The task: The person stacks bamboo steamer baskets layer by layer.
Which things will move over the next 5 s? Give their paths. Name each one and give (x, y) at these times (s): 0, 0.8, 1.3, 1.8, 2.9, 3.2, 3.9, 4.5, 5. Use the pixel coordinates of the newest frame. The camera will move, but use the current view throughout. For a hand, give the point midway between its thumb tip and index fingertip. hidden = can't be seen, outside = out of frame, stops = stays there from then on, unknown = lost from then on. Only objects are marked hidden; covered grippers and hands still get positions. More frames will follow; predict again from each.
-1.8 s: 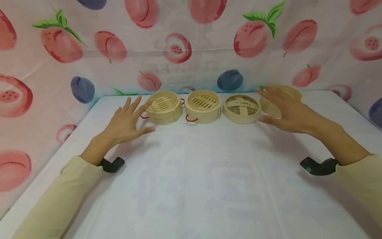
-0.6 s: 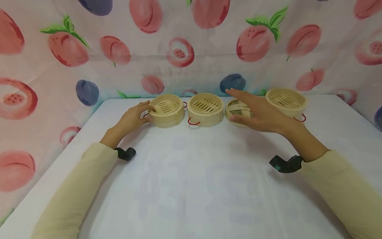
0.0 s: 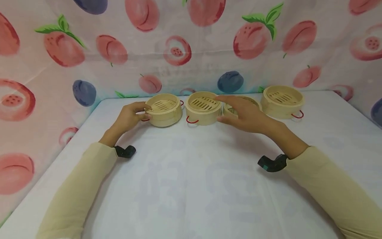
bamboo steamer basket with red handles: (164, 110) (161, 106) (163, 106) (164, 106) (178, 111) (186, 116) (199, 124) (205, 135) (208, 137)
left hand: (152, 114) (147, 112) (149, 111) (149, 112) (161, 117) (166, 121) (178, 127) (185, 137) (189, 139)
right hand: (217, 109) (214, 107) (208, 107) (193, 101) (197, 107) (205, 111) (220, 125) (226, 138) (229, 140)

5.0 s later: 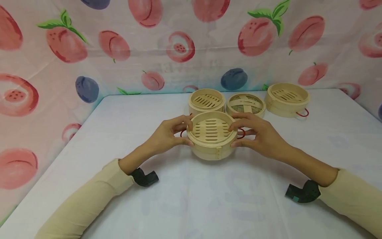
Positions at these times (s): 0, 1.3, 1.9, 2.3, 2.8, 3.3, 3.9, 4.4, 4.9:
left hand: (192, 137) (195, 141) (195, 141) (195, 141) (196, 141) (193, 127) (190, 106) (194, 105) (193, 107)

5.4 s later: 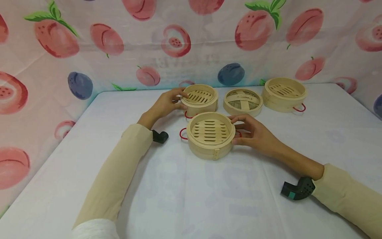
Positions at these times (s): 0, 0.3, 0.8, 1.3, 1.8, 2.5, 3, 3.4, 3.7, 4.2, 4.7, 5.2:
bamboo steamer basket with red handles: (211, 135) (211, 135) (211, 135) (210, 136) (211, 136) (211, 138) (212, 141) (211, 142) (212, 143) (212, 146) (212, 149) (212, 152)
bamboo steamer basket with red handles: (199, 100) (199, 99) (196, 100) (192, 94) (191, 93) (199, 104) (203, 111) (204, 111) (205, 112) (208, 115) (211, 118) (212, 122)
left hand: (189, 103) (188, 104) (184, 103) (180, 97) (177, 98) (182, 107) (186, 113) (187, 114) (188, 117) (191, 118) (192, 121) (192, 125)
right hand: (233, 132) (232, 132) (232, 132) (232, 132) (233, 132) (232, 132) (233, 128) (233, 126) (233, 125) stops

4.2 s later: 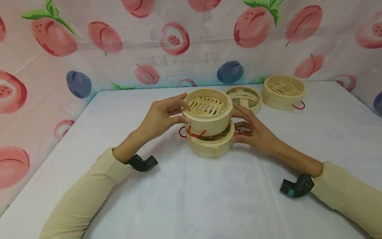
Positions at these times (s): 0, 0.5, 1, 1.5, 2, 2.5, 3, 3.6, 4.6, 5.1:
bamboo steamer basket with red handles: (207, 112) (210, 116) (211, 119) stops
left hand: (190, 116) (191, 119) (191, 123) (192, 125) (194, 123) (202, 134) (199, 133) (198, 131) (194, 128) (193, 126)

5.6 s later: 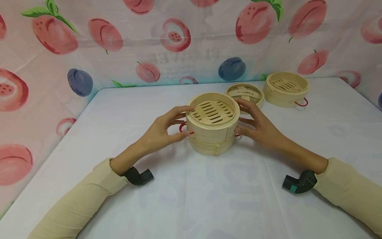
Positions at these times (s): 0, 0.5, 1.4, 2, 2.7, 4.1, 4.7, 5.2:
right hand: (236, 115) (236, 115) (236, 116) (237, 116) (237, 117) (238, 114) (249, 101) (280, 86)

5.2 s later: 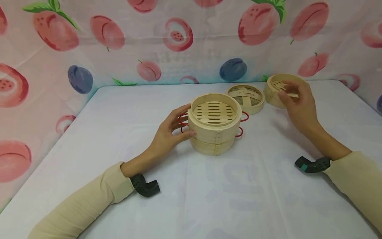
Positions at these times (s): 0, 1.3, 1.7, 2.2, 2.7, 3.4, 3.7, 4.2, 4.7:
bamboo steamer basket with red handles: (283, 90) (286, 91) (286, 91) (286, 91) (286, 91) (286, 89) (288, 84) (282, 78) (271, 76)
right hand: (281, 87) (296, 91) (296, 92) (297, 91) (298, 93) (298, 92) (301, 87) (297, 81) (289, 79)

